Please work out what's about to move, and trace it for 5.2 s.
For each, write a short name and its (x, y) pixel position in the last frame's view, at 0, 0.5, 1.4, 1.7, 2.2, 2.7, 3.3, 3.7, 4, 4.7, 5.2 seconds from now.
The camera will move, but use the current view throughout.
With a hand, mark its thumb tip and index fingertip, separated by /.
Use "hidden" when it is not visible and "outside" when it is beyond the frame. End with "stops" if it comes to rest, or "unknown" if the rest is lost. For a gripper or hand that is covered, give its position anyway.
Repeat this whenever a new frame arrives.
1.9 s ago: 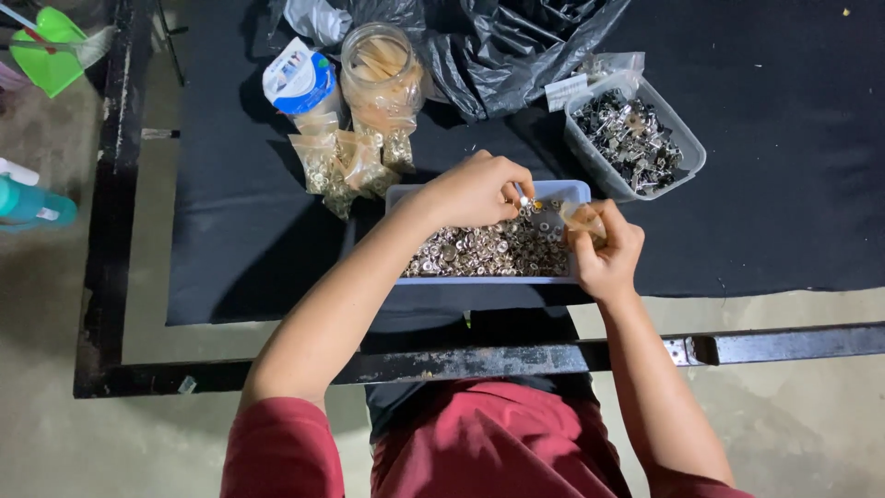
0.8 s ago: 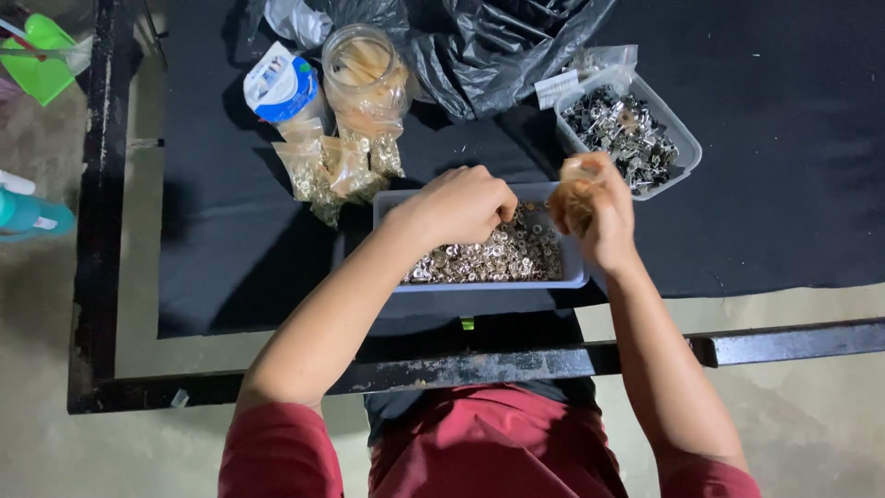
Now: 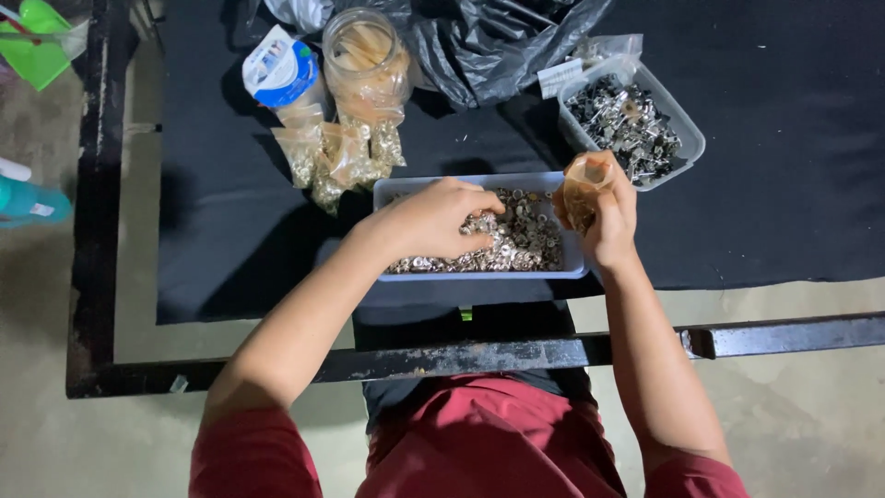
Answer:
small clear orange-tinted zip bag of metal pieces: (584, 191) (583, 194) (580, 194) (578, 194) (551, 204) (520, 245) (497, 215) (487, 227) (487, 214) (487, 216) (491, 209)
left hand: (487, 237)/(498, 214) (527, 229)/(532, 217) (519, 208)/(530, 203) (477, 234)/(495, 220) (439, 206)/(454, 208) (472, 228)/(492, 207) (407, 205)/(423, 192) (444, 250)/(437, 221) (500, 276)/(482, 240) (407, 223)/(407, 215) (414, 244)/(427, 225)
right hand: (584, 187)/(567, 175) (588, 182)/(564, 183) (582, 185)/(563, 187) (578, 186)/(558, 187) (539, 212)/(538, 209) (514, 264)/(512, 247) (489, 220)/(481, 214) (472, 231)/(467, 229) (479, 220)/(479, 221) (486, 221)/(478, 215) (492, 222)/(484, 212)

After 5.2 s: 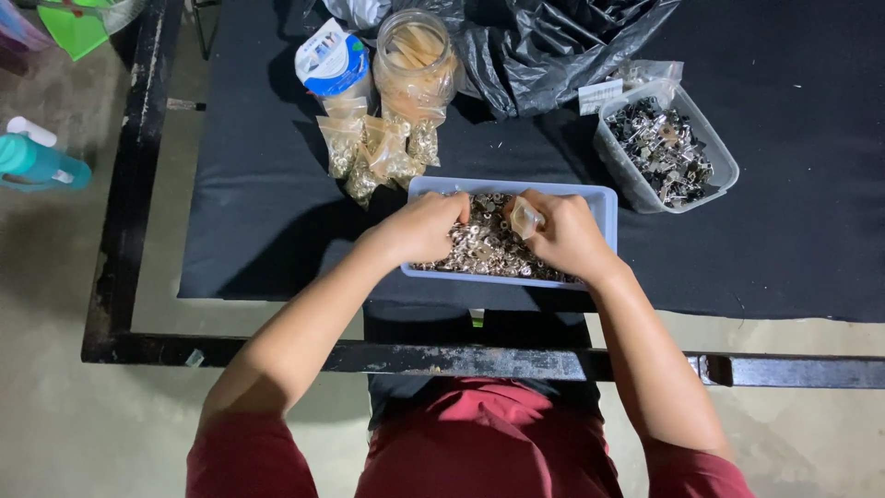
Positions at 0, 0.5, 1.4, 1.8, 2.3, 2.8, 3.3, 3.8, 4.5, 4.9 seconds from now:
small clear orange-tinted zip bag of metal pieces: (524, 217) (543, 207) (528, 224) (515, 230) (524, 219) (525, 221) (536, 209) (520, 233) (563, 205) (554, 213)
left hand: (445, 243)/(459, 226) (481, 219)/(499, 208) (432, 245)/(445, 233) (469, 243)/(447, 201) (505, 265)/(507, 237) (425, 231)/(436, 211) (470, 239)/(459, 202) (474, 245)/(476, 205) (480, 237)/(495, 203) (474, 219)/(490, 195)
right hand: (523, 230)/(517, 219) (519, 205)/(527, 216) (500, 231)/(508, 218) (494, 236)/(488, 222) (511, 223)/(517, 224) (512, 219)/(520, 229) (531, 218)/(525, 215) (527, 238)/(496, 217) (547, 187)/(531, 185) (538, 198)/(524, 202)

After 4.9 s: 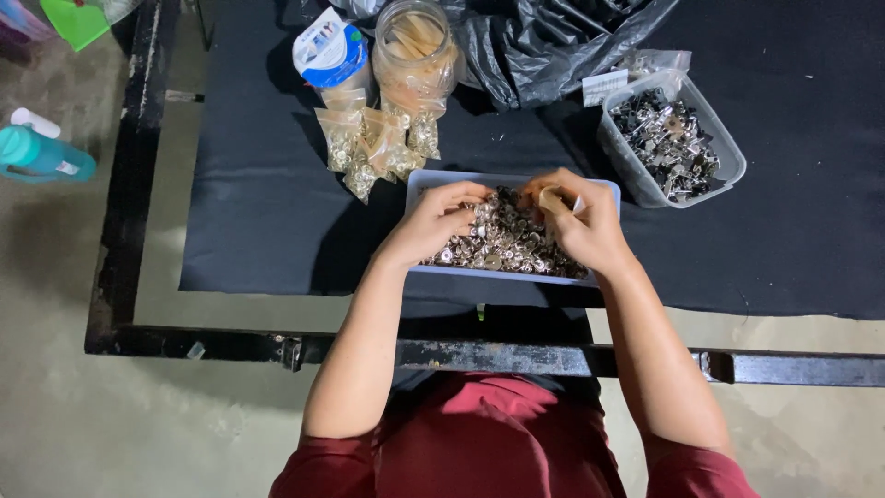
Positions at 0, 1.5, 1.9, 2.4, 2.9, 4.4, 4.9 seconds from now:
small clear orange-tinted zip bag of metal pieces: (555, 206) (586, 177) (568, 206) (543, 219) (579, 187) (433, 176) (431, 174)
left hand: (474, 212)/(490, 188) (489, 222)/(500, 219) (489, 237)/(502, 233) (498, 234)/(499, 234) (491, 214)/(499, 204) (441, 165)/(450, 179) (439, 167)/(447, 163)
right hand: (538, 191)/(524, 195) (559, 172)/(563, 159) (533, 203)/(541, 197) (534, 237)/(540, 212) (576, 199)/(566, 170) (460, 236)/(445, 217) (497, 250)/(487, 244)

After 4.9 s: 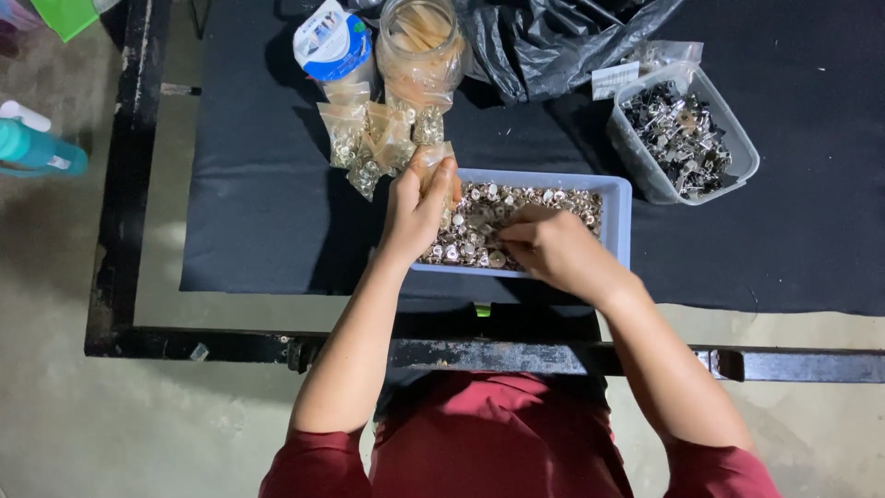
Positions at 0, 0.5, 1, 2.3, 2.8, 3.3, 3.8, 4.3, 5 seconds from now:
small clear orange-tinted zip bag of metal pieces: (438, 172) (439, 174) (438, 173) (441, 171) (443, 172) (451, 177) (491, 208) (459, 178) (435, 165)
left hand: (447, 164)/(454, 160) (455, 170)/(459, 170) (452, 168)/(457, 172) (453, 168)/(460, 176) (455, 172)/(461, 178) (472, 179)/(469, 185) (503, 220)/(493, 202) (471, 191)/(472, 181) (445, 167)/(451, 168)
right hand: (506, 249)/(495, 244) (553, 247)/(555, 227) (521, 233)/(481, 247) (499, 231)/(488, 217) (505, 228)/(494, 221) (508, 219)/(494, 216) (505, 209)/(504, 199) (493, 245)/(481, 225) (507, 222)/(507, 210)

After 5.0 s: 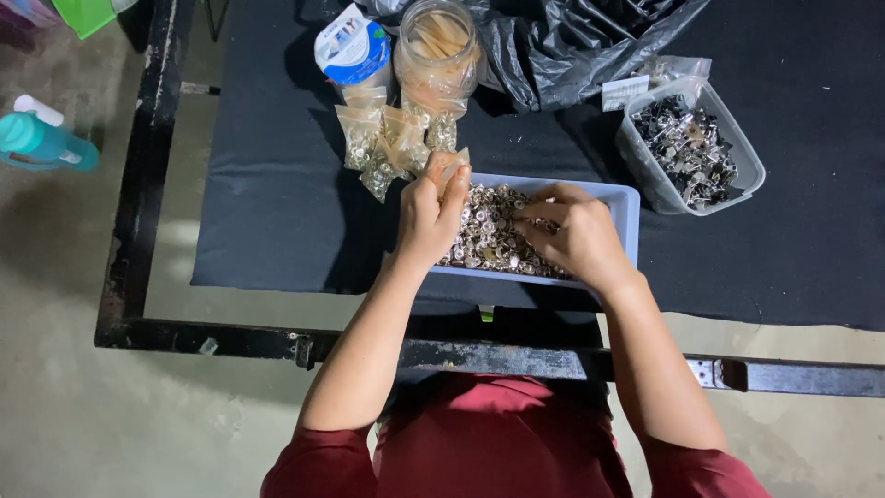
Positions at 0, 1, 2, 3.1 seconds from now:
left hand: (461, 171)/(466, 173) (472, 174)/(471, 177) (478, 181)/(475, 180) (481, 178)/(475, 175)
right hand: (518, 227)/(519, 215) (527, 230)/(517, 226) (576, 237)/(564, 222) (519, 227)/(528, 205)

